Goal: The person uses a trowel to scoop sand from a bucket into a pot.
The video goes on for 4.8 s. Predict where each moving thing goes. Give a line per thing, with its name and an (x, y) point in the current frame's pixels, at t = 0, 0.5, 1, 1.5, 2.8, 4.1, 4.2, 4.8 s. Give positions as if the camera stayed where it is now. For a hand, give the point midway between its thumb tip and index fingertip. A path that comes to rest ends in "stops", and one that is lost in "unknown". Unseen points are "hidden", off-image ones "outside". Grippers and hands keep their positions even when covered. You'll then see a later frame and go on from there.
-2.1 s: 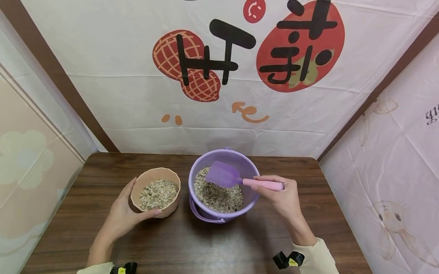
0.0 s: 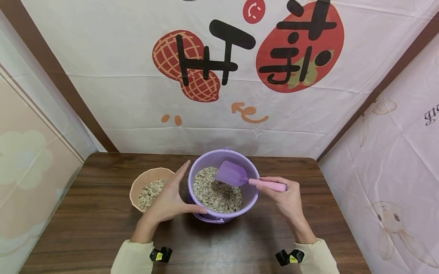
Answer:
purple trowel with pink handle: (248, 180) (247, 182) (246, 185) (242, 177) (232, 183) (227, 184) (227, 183) (228, 180)
right hand: (251, 182) (250, 183) (247, 184) (240, 175) (230, 181) stops

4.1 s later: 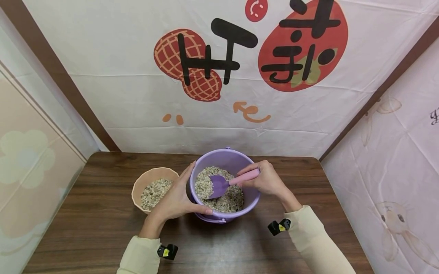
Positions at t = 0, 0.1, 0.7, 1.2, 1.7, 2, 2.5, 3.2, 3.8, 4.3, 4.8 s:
purple trowel with pink handle: (228, 183) (228, 183) (230, 180) (239, 178) (250, 182) (250, 183) (250, 183) (249, 183) (249, 183) (247, 183) (223, 183)
right hand: (229, 180) (229, 181) (231, 179) (242, 179) (253, 184) (253, 184) (252, 185) (253, 185) (252, 185) (251, 186) (227, 184)

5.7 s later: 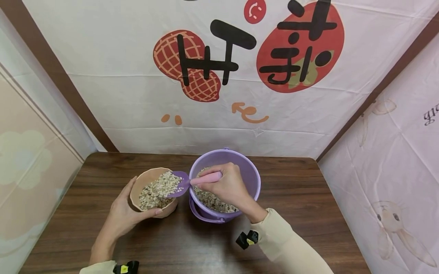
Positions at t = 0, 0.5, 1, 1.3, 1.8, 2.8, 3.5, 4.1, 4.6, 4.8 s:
purple trowel with pink handle: (190, 182) (187, 184) (178, 186) (173, 185) (167, 181) (196, 175) (223, 176) (242, 177) (247, 179) (249, 179)
right hand: (189, 181) (184, 183) (175, 185) (169, 184) (162, 182) (199, 177) (227, 178) (245, 178) (250, 179) (250, 180)

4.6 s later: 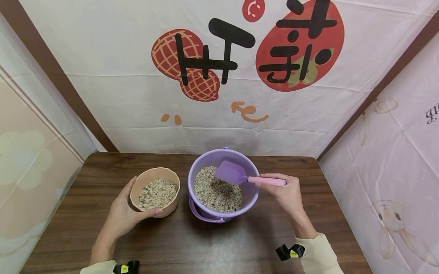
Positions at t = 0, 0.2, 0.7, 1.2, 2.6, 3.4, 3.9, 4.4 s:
purple trowel with pink handle: (247, 179) (248, 178) (248, 178) (247, 178) (243, 190) (234, 196) (229, 189) (227, 184)
left hand: (138, 191) (138, 190) (138, 190) (165, 183) unknown
right hand: (249, 179) (250, 179) (250, 179) (250, 180) (240, 189) (233, 193) (227, 187) (226, 184)

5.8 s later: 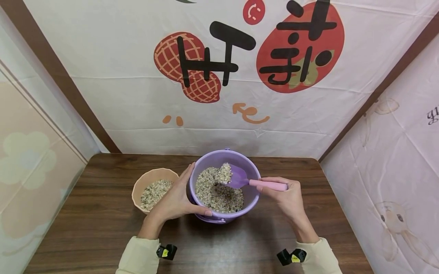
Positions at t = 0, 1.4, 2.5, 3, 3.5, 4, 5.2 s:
purple trowel with pink handle: (248, 182) (248, 182) (207, 175) (193, 174) (190, 172) (185, 169) (187, 169)
left hand: (196, 185) (140, 191) unknown
right hand: (250, 183) (251, 183) (209, 176) (192, 173) (183, 171) (179, 168) (182, 168)

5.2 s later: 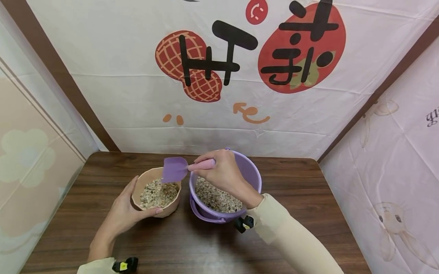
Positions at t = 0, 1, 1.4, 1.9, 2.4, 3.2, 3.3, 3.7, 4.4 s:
purple trowel with pink handle: (188, 168) (198, 171) (222, 173) (246, 178) (249, 182) stops
right hand: (183, 168) (197, 171) (223, 174) (248, 180) (251, 183) (250, 184) (250, 183) (250, 184) (243, 182)

